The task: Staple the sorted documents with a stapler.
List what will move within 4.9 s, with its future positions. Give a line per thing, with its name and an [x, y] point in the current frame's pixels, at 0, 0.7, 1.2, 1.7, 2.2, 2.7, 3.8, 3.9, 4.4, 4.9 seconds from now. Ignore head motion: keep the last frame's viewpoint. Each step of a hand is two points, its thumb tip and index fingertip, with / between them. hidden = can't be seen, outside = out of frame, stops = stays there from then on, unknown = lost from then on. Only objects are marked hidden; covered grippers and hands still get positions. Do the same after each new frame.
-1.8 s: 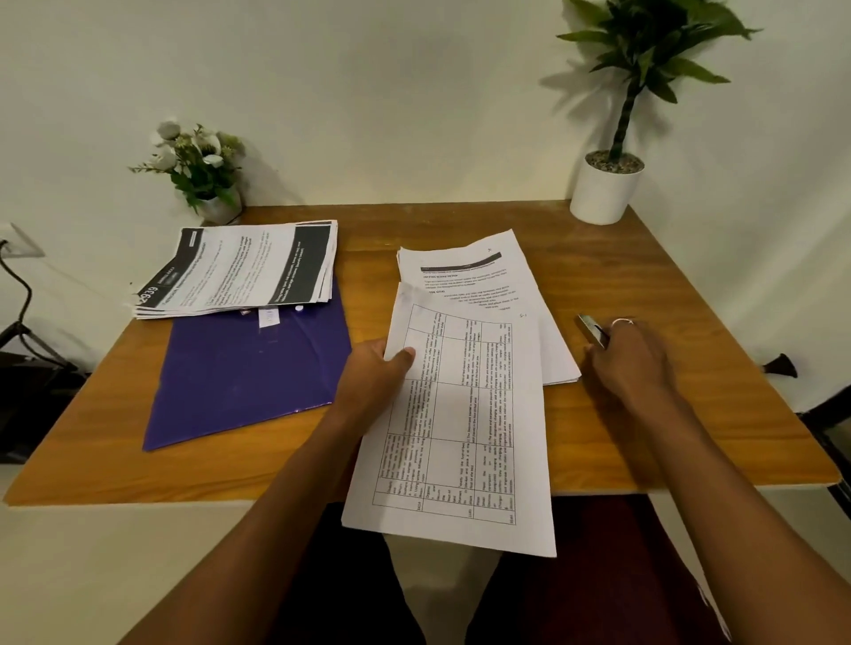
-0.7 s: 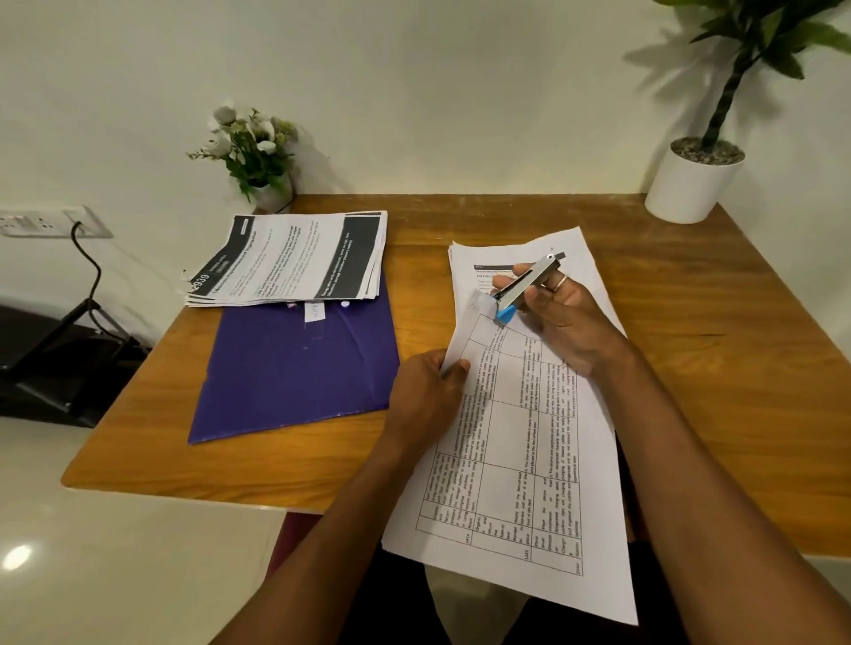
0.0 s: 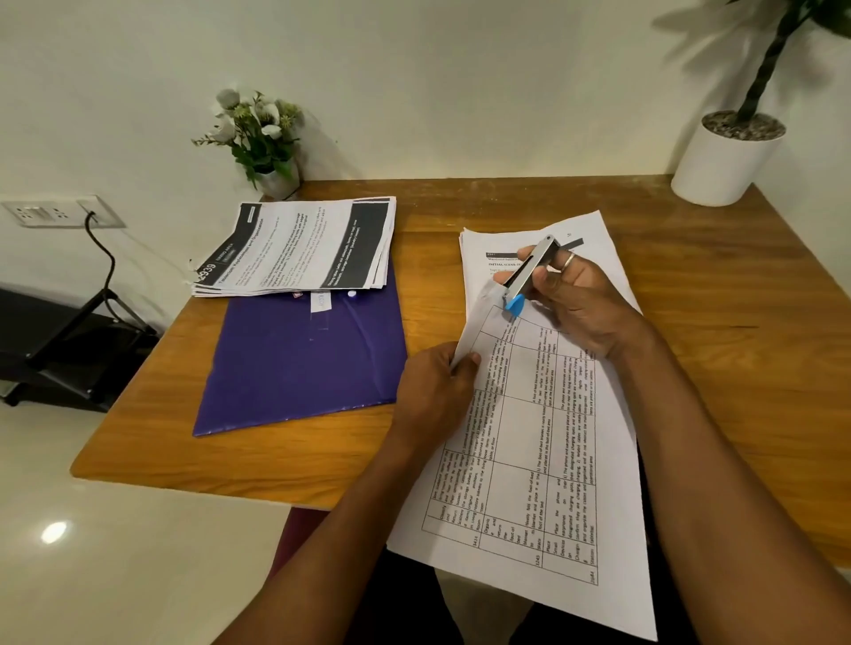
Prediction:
silver and blue stapler: [529, 275] [512, 279] [609, 263] [698, 328] [711, 340] [725, 352] stops
white document printed with a table: [529, 442] [528, 441] [527, 434] [526, 410] [569, 313] [559, 322] [576, 317] stops
black-banded document numbered 2939: [303, 246] [303, 246] [303, 246] [303, 246] [303, 246] [303, 246] [284, 242] [284, 243] [287, 236] [351, 235]
left hand: [473, 347]/[478, 358] [472, 349]/[478, 358] [470, 348]/[476, 364] [464, 342]/[470, 348] [511, 256]/[506, 250] [500, 301]/[484, 251] [326, 295]/[334, 279] [328, 297]/[332, 285] [322, 296]/[321, 273] [313, 269]/[315, 258]
right hand: [531, 269]/[514, 255] [508, 275]/[499, 262] [614, 248]/[608, 231] [694, 334]/[708, 342] [618, 300]/[631, 272] [603, 318]/[635, 266] [364, 265]/[372, 253] [353, 263]/[361, 260] [362, 274]/[366, 248] [417, 327]/[438, 290]

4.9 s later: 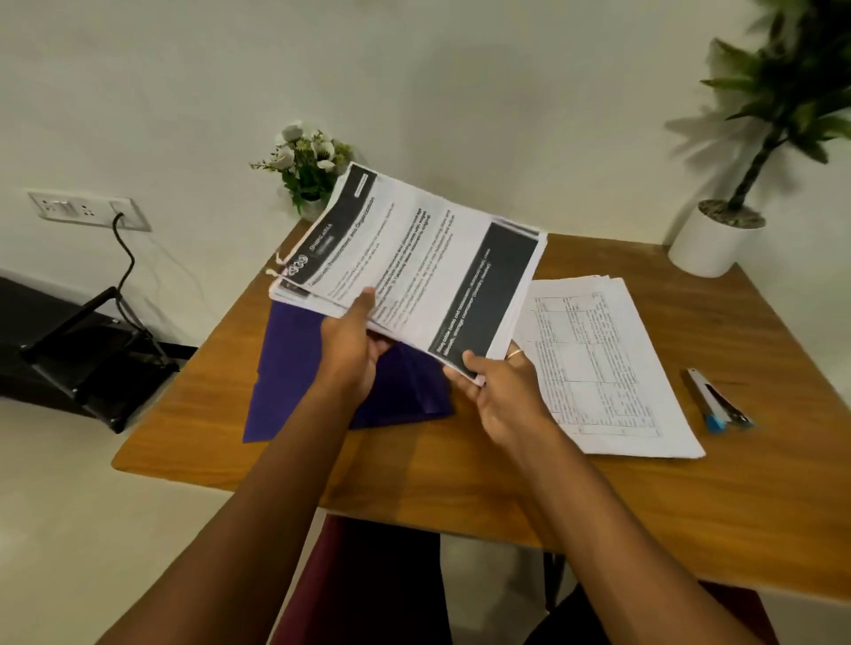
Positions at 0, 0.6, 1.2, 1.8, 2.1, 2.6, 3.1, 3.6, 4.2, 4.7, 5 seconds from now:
black-banded document numbered 2939: [414, 269] [517, 362] [569, 340] [572, 342] [562, 335] [492, 286] [576, 359] [581, 416] [574, 417] [560, 378] [585, 326]
left hand: [372, 294]/[369, 284] [446, 327]/[464, 309] [494, 298]/[510, 293] [496, 348]/[500, 336] [491, 372]/[493, 355] [481, 365]/[472, 350] [419, 324]/[418, 293] [476, 385]/[475, 364] [464, 413]/[462, 393] [455, 397]/[455, 385] [503, 400]/[495, 392]
right hand: [462, 356]/[480, 325] [607, 298]/[578, 289] [611, 326]/[617, 305] [601, 360]/[613, 339] [591, 376]/[601, 358] [588, 393]/[590, 363] [658, 396]/[664, 368] [663, 420]/[685, 406] [653, 448]/[670, 433] [659, 434]/[663, 414] [609, 403]/[615, 365]

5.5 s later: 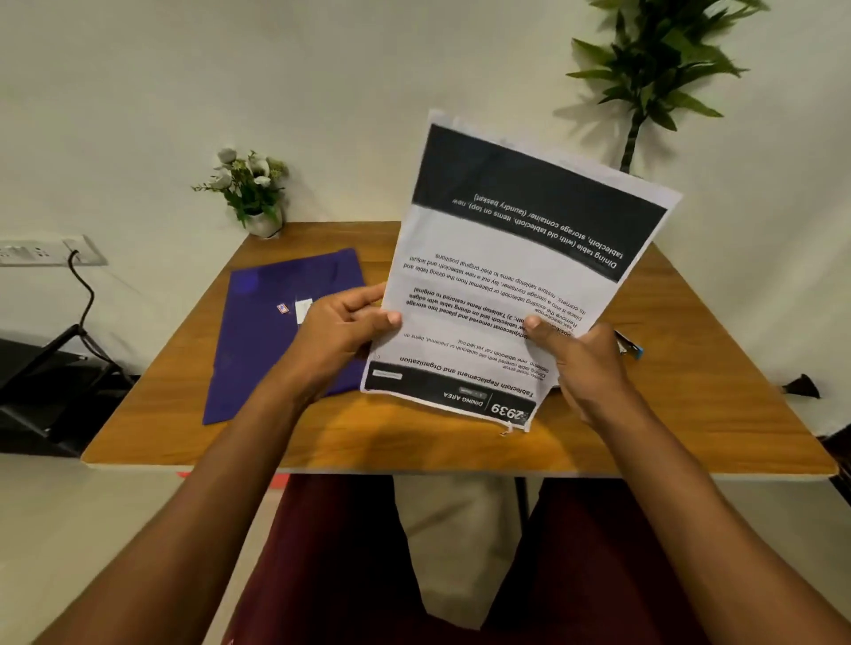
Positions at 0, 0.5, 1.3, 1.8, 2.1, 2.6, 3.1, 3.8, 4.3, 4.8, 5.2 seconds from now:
black-banded document numbered 2939: [495, 286] [479, 301] [444, 287] [435, 274] [484, 299] [469, 343] [465, 341] [509, 276] [485, 289] [477, 309] [478, 309]
left hand: [395, 313]/[401, 291] [419, 318]/[427, 308] [408, 341]/[410, 326] [425, 342]/[416, 324] [365, 318]/[357, 294] [379, 343]/[376, 327] [379, 355]/[371, 342] [395, 336]/[389, 325] [426, 298]/[432, 293] [423, 329]/[431, 322] [424, 318]/[432, 312]
right hand: [526, 319]/[527, 300] [516, 329]/[518, 314] [511, 357]/[512, 346] [494, 352]/[511, 323] [543, 348]/[555, 322] [540, 358]/[548, 332] [537, 375]/[546, 357] [527, 326]/[542, 294] [518, 313]/[525, 294] [515, 335]/[518, 324] [520, 342]/[518, 328]

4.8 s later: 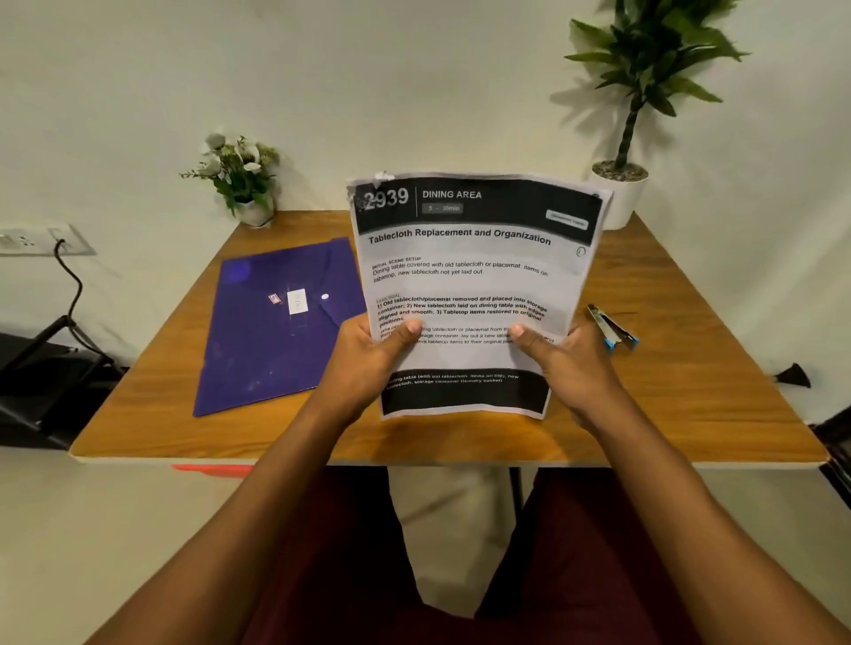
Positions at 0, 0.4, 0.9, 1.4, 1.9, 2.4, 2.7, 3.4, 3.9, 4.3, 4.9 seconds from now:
silver and blue stapler: [610, 328] [610, 328] [610, 328] [596, 315] [546, 253] [494, 249] [475, 260] [466, 275] [467, 276] [554, 271] [571, 291]
black-banded document numbered 2939: [471, 298] [472, 298] [470, 388] [473, 393] [477, 395] [478, 398] [479, 400] [477, 401] [476, 403] [477, 400] [479, 384]
left hand: [416, 319]/[425, 311] [417, 307]/[426, 301] [426, 325]/[432, 332] [422, 337]/[429, 341] [425, 336]/[430, 343] [425, 336]/[431, 350] [426, 337]/[430, 350] [427, 338]/[430, 352] [427, 339]/[430, 354] [425, 336]/[431, 349] [419, 329]/[425, 340]
right hand: [509, 325]/[513, 314] [514, 332]/[513, 318] [538, 353]/[538, 337] [589, 336]/[610, 332] [563, 260]/[548, 262] [492, 263]/[483, 261] [477, 278]/[471, 271] [463, 293]/[457, 286] [465, 287]/[460, 279] [554, 279]/[556, 267] [559, 302]/[561, 295]

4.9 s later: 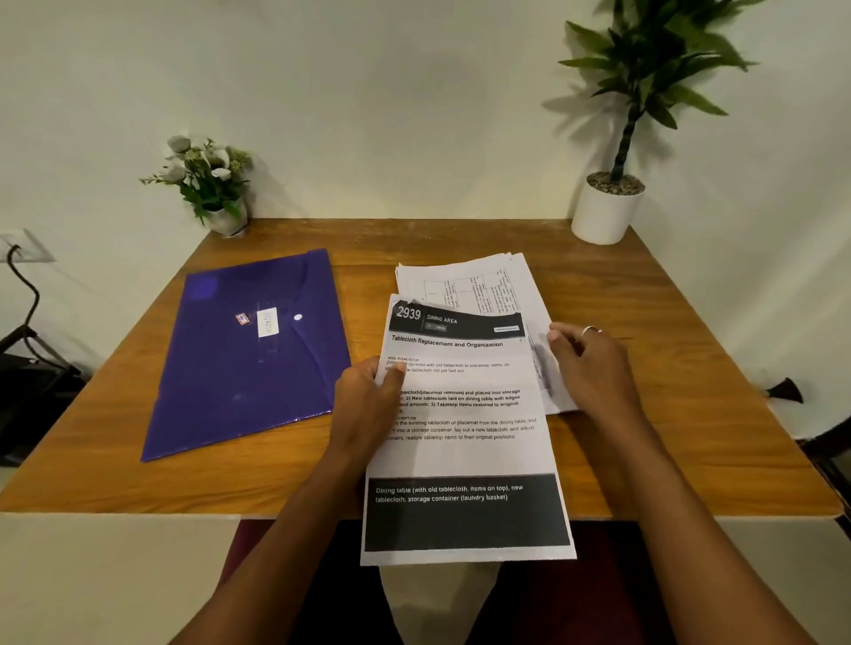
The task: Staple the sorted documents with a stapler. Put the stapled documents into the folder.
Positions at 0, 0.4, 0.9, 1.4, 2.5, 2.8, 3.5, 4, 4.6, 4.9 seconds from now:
silver and blue stapler: [565, 321] [577, 334] [592, 351] stops
black-banded document numbered 2939: [464, 423] [486, 340] [480, 344] [484, 339] [484, 339] [484, 339] [484, 339] [484, 339] [480, 335] [505, 320]
purple plastic envelope folder: [251, 348] [251, 348] [254, 344] [258, 343] [274, 401] [265, 399] [265, 399] [256, 398] stops
left hand: [398, 361]/[405, 372] [425, 296]/[428, 297] [322, 324]/[270, 328] [319, 331]/[302, 341] [311, 385]/[315, 369] [335, 389]/[314, 354] [306, 354]/[300, 365] [350, 376]/[370, 362] [351, 376]/[370, 354] [341, 375]/[357, 360]
right hand: [552, 331]/[554, 321] [524, 334]/[541, 293] [514, 336]/[538, 302] [461, 337]/[458, 315] [320, 381]/[336, 365] [354, 353]/[363, 360] [395, 391]/[397, 366] [476, 336]/[492, 309] [514, 329]/[519, 315] [557, 309]/[560, 293]

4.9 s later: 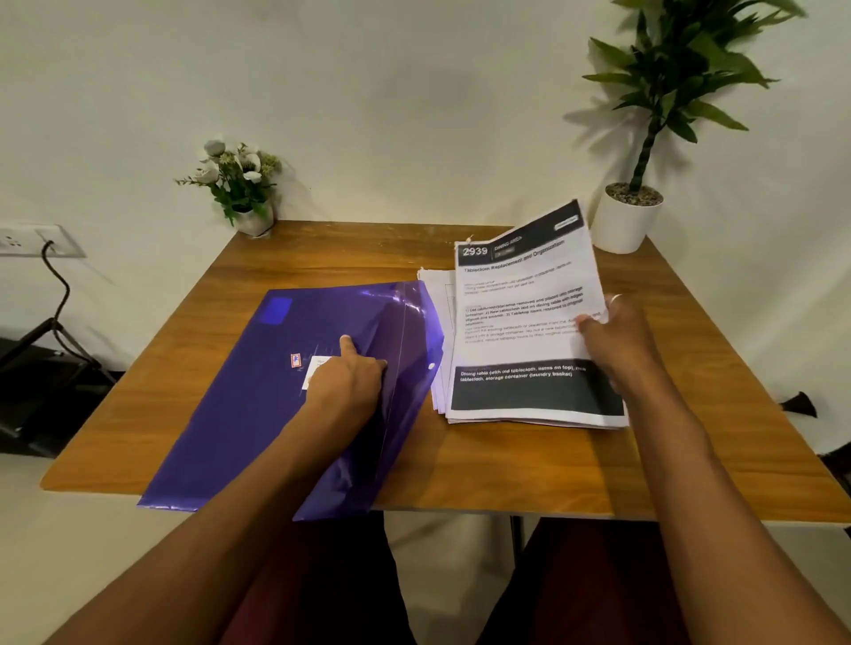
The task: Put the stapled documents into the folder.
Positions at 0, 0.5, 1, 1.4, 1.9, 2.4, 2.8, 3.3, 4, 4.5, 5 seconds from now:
black-banded document numbered 2939: [527, 323] [488, 382] [477, 385] [495, 309] [449, 321] [407, 386] [373, 387] [274, 387] [260, 397] stops
purple plastic envelope folder: [286, 394] [255, 390] [255, 390] [255, 389] [258, 392] [257, 394] [267, 395] [279, 391] [258, 395] stops
left hand: [366, 372]/[380, 359] [339, 367]/[343, 359] [341, 370]/[336, 354] [339, 370]/[336, 359] [337, 372]/[335, 360] [334, 378]/[333, 357] [348, 377]/[347, 343] [353, 360]/[346, 329] [355, 371]/[344, 348] [374, 369]/[356, 347] [394, 372]/[361, 347]
right hand: [579, 314]/[582, 298] [517, 369]/[534, 357] [505, 367]/[522, 340] [534, 317]/[535, 300] [502, 283]/[496, 264] [448, 346]/[448, 321] [412, 351]/[420, 328] [338, 355]/[331, 358] [404, 339]/[393, 331] [523, 343]/[570, 321] [544, 343]/[553, 341]

